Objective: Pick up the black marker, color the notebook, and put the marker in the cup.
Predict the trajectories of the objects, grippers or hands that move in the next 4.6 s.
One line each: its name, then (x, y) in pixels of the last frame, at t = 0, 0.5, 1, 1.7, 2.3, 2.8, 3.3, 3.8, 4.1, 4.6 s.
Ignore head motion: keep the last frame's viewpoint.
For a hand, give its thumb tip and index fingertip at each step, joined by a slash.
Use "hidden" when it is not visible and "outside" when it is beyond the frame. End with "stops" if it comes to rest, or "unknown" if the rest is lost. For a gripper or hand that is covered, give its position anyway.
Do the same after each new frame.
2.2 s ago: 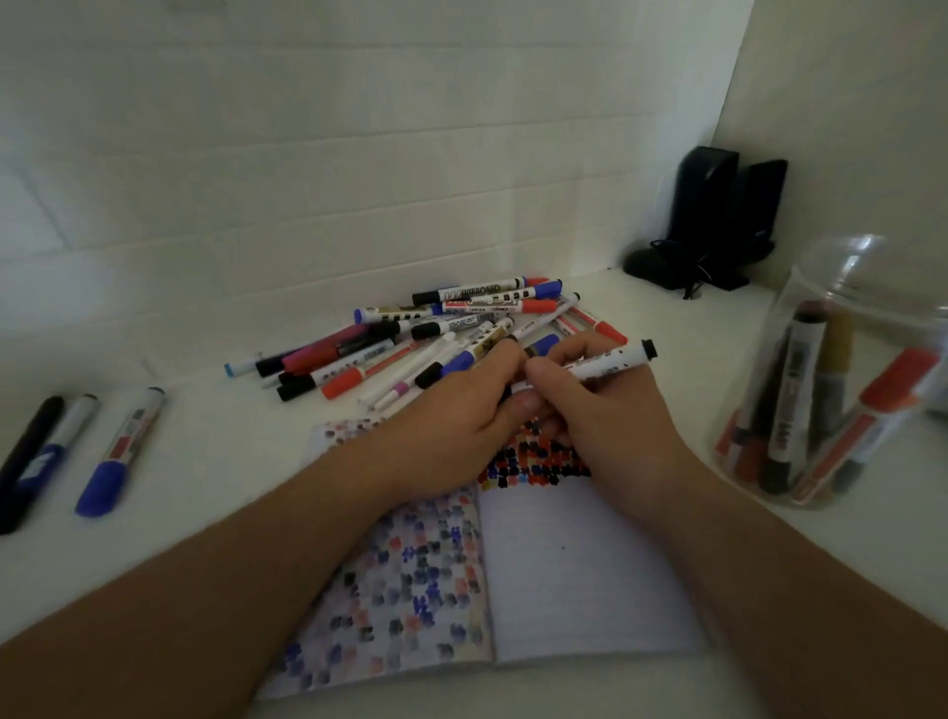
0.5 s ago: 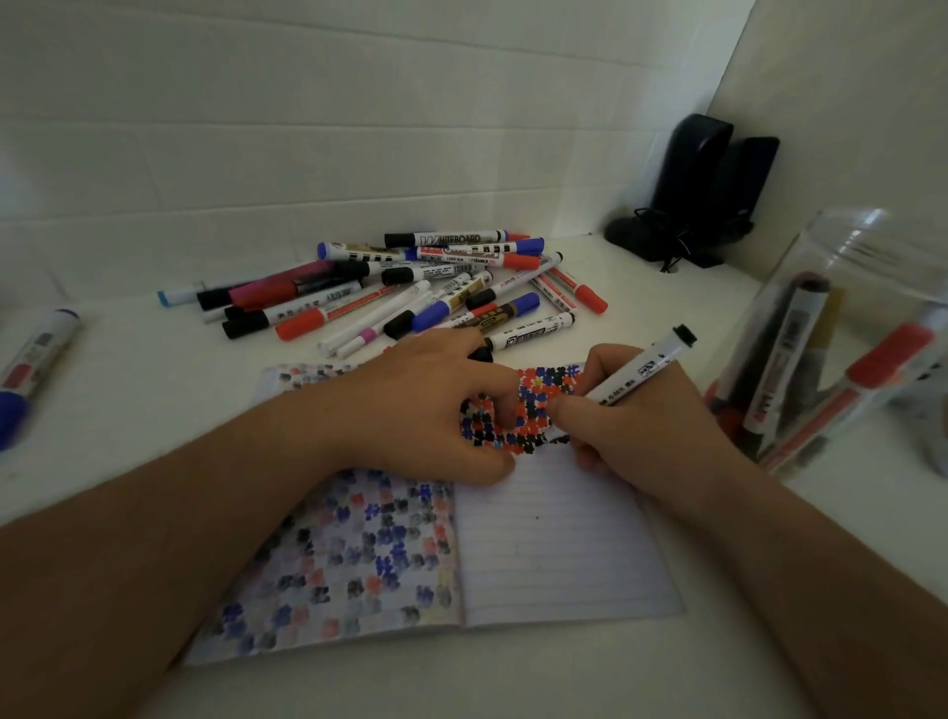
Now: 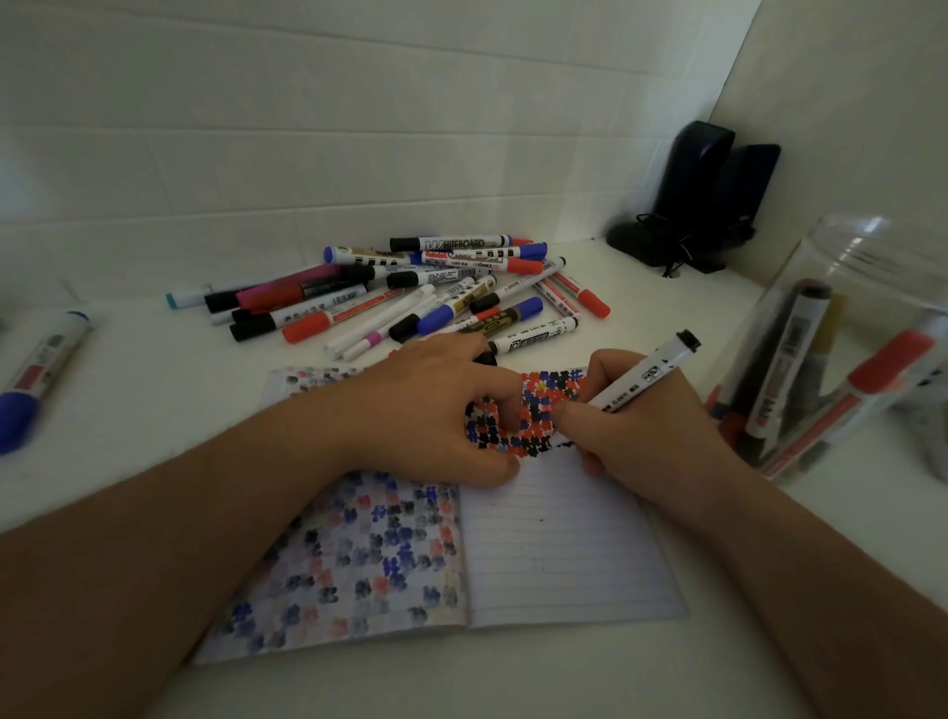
white marker with black cap: (631, 384) (632, 383) (633, 381) (655, 352) (606, 353) (614, 354) outside (836, 401) (831, 395) (822, 387)
black whiteboard marker: (529, 336) (529, 336) (529, 336) (529, 336) (529, 336) (529, 336) (529, 336) (529, 336) (529, 336) (497, 339)
left hand: (521, 463)/(518, 426) (522, 465)/(521, 428) (523, 466)/(520, 427) (512, 381)/(522, 351) (520, 390)/(542, 362) (529, 402)/(546, 372) (567, 435)/(606, 366) (506, 364)/(515, 335) (475, 342)/(476, 318) (485, 342)/(482, 320)
right hand: (553, 411)/(584, 416) (558, 407)/(588, 412) (563, 408)/(592, 412) (604, 345)/(601, 343) (578, 346)/(573, 355) (579, 343)/(569, 360) outside (892, 252)/(897, 326) (669, 310)/(648, 282) (502, 344)/(498, 320)

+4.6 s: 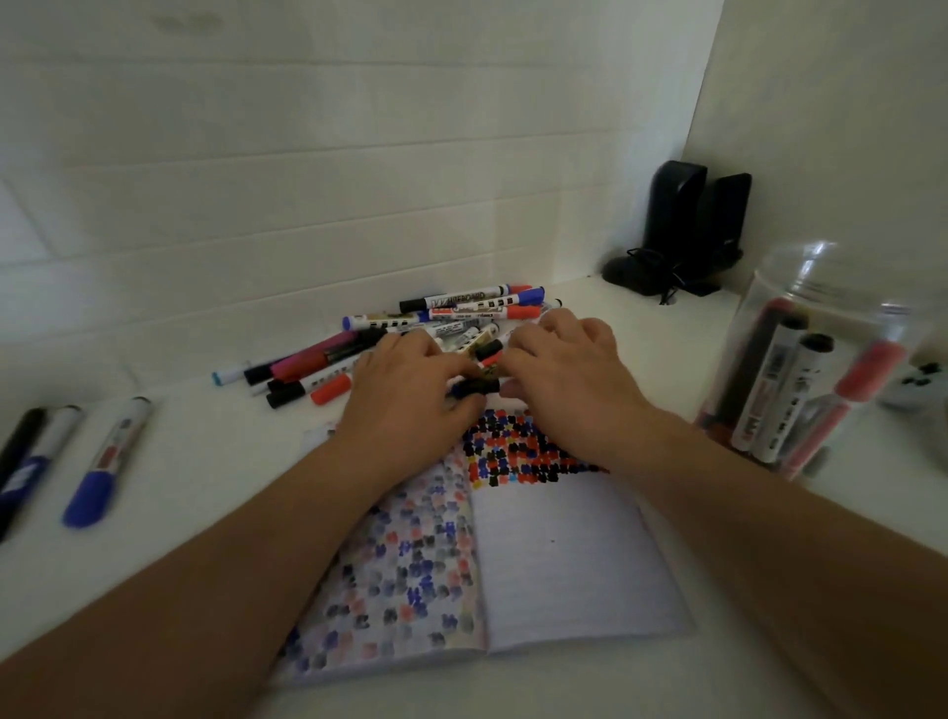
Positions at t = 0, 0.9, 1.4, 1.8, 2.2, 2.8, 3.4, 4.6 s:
black whiteboard marker: (492, 385) (574, 429) (675, 402) (640, 417) (633, 419) (634, 417) (634, 419) (619, 400)
left hand: (487, 387)/(484, 366) (533, 445)/(527, 425) (522, 472)/(526, 451) (522, 473)/(526, 452) (521, 473)/(525, 452) (522, 472)/(525, 451) (521, 474)/(525, 452) (529, 409)/(536, 415)
right hand: (504, 386)/(499, 365) (546, 428)/(580, 419) (586, 412)/(611, 423) (570, 441)/(602, 448) (566, 441)/(596, 450) (571, 448)/(600, 451) (569, 447)/(599, 453) (583, 390)/(565, 397)

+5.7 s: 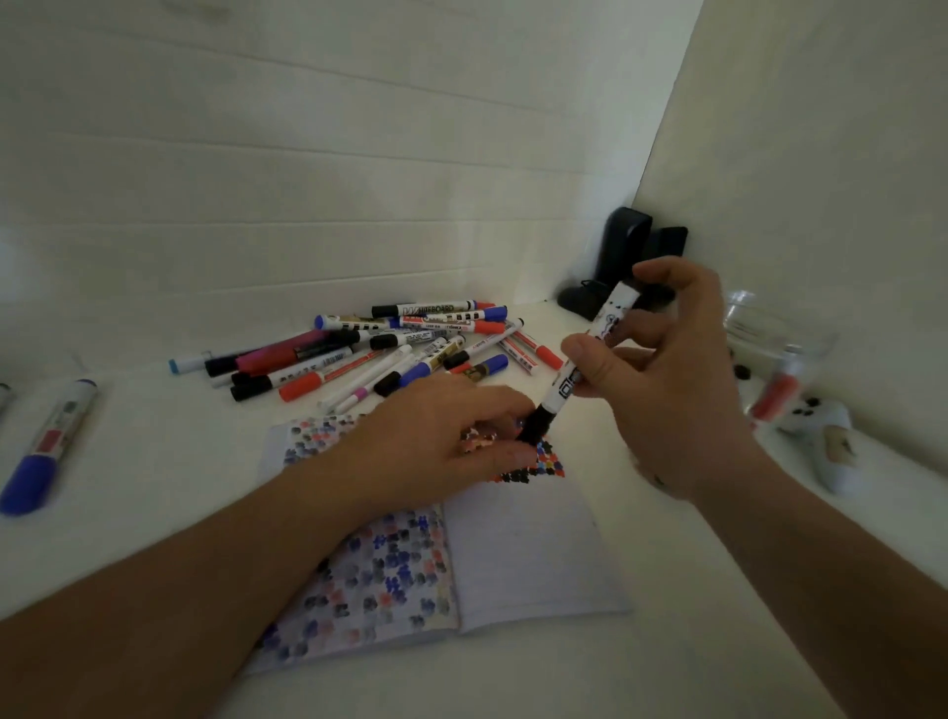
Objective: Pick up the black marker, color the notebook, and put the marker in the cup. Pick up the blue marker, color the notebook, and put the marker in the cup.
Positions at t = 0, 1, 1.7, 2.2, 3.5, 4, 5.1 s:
black whiteboard marker: (578, 363) (738, 422) (745, 414) stops
black and gold marker with blue cap: (477, 372) (477, 372) (471, 377) (505, 343) (589, 392) (618, 390) (596, 426)
left hand: (533, 446)/(538, 423) (506, 453)/(521, 429) (455, 383)/(435, 374) (478, 360)/(460, 360) (503, 437)/(510, 413) (496, 463)/(509, 440) (495, 463)/(508, 441)
right hand: (569, 341)/(631, 274) (742, 318)/(757, 370) (501, 414)/(493, 378) (527, 368)/(518, 383) (610, 409)/(579, 362) (538, 414)/(553, 403) (538, 446)/(568, 453)

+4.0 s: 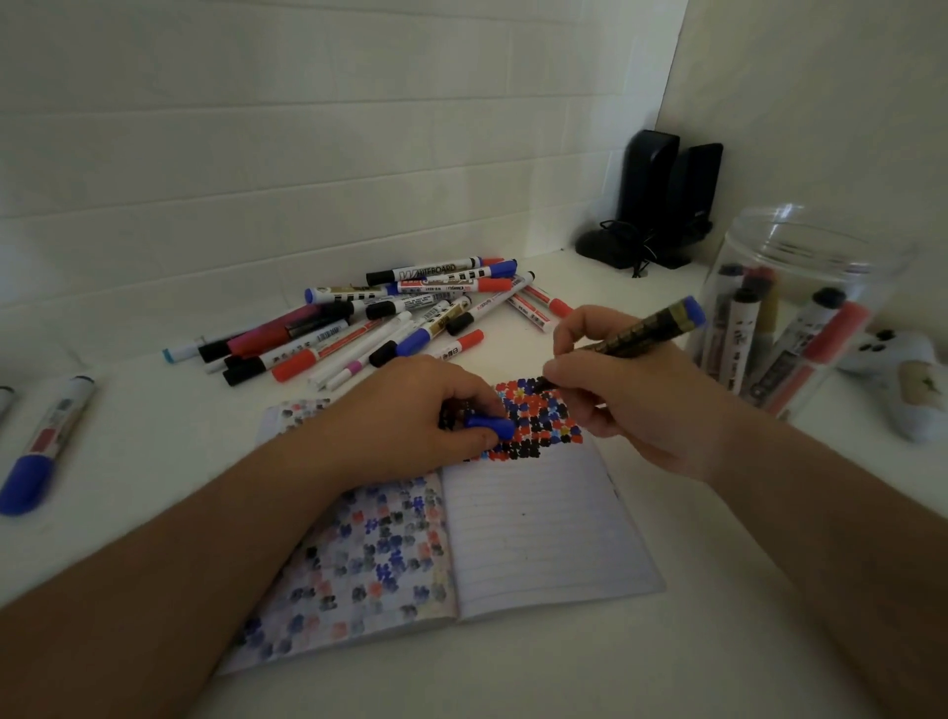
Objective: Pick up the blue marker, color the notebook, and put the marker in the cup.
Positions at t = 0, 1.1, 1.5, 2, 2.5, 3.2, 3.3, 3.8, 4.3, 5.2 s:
black and gold marker with blue cap: (630, 341) (608, 385) (610, 386) (612, 384) (613, 381) (627, 362) (622, 365) (579, 368) (577, 352) (788, 306)
left hand: (498, 433)/(513, 406) (498, 433)/(513, 408) (499, 434)/(514, 409) (498, 434)/(513, 409) (500, 433)/(515, 408) (497, 385)/(515, 367) (497, 380)/(516, 368) (503, 381)/(517, 358) (524, 401)/(534, 368) (513, 413)/(531, 381)
right hand: (538, 376)/(555, 363) (545, 412)/(579, 417) (545, 414)/(576, 418) (546, 412)/(578, 418) (550, 414)/(584, 417) (565, 375)/(568, 364) (561, 381)/(561, 365) (581, 342)/(535, 355) (553, 357)/(581, 293) (787, 210)/(794, 289)

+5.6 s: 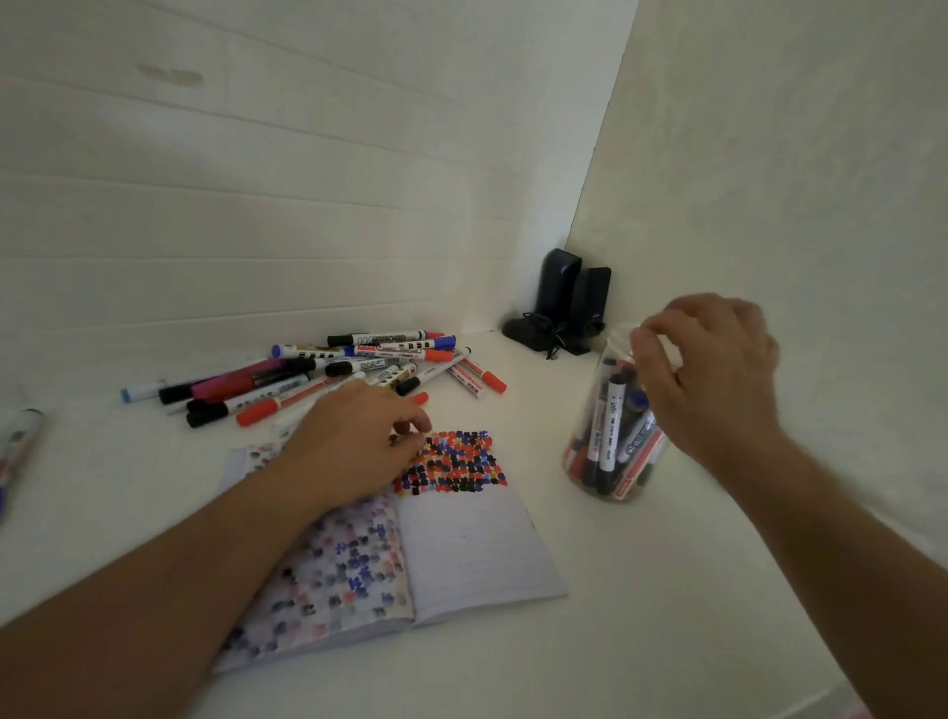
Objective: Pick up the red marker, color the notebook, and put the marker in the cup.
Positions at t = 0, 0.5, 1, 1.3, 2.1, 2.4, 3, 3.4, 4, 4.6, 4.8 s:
slim white marker with red cap: (410, 402) (395, 410) (509, 381) (460, 441) (538, 384) (555, 424) (535, 434) stops
left hand: (427, 429)/(432, 418) (380, 412)/(355, 415) (457, 416)/(462, 415) (449, 437)/(442, 438) (438, 471)/(445, 449) stops
right hand: (646, 329)/(647, 352) (456, 416)/(448, 417) (490, 386)/(471, 371) (442, 442)/(442, 451) (516, 430)/(490, 397) (507, 436)/(513, 445) (488, 454)/(515, 460) (483, 459)/(513, 462) (485, 458)/(517, 459) (485, 459)/(514, 462) (489, 453)/(517, 456)

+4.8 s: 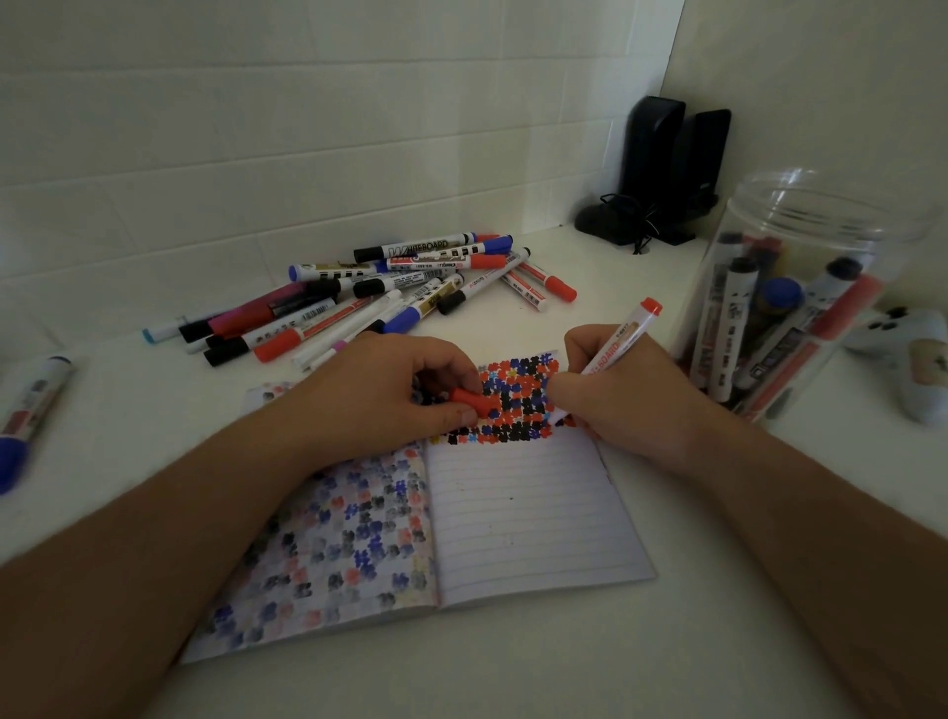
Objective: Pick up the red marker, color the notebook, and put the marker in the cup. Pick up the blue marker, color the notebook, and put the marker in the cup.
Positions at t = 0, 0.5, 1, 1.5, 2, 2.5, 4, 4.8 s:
slim white marker with red cap: (607, 357) (615, 345) (608, 328) (584, 334) (695, 152) (828, 204) hidden (847, 266)
white and gold marker with blue cap: (422, 304) (422, 304) (422, 304) (422, 304) (422, 304) (422, 304) (539, 377) (621, 388)
left hand: (480, 417)/(488, 386) (481, 392)/(487, 372) (481, 342)/(492, 354) (494, 347)/(496, 343) (461, 340)/(467, 321) (419, 342)/(434, 336) (495, 365)/(495, 359) (488, 385)/(486, 368)
right hand: (550, 381)/(587, 386) (543, 367)/(576, 373) (545, 333)/(558, 333) (523, 337)/(534, 335) (649, 165)/(653, 117) (830, 162)/(823, 173) (495, 380)/(491, 367) (574, 379)/(596, 374)

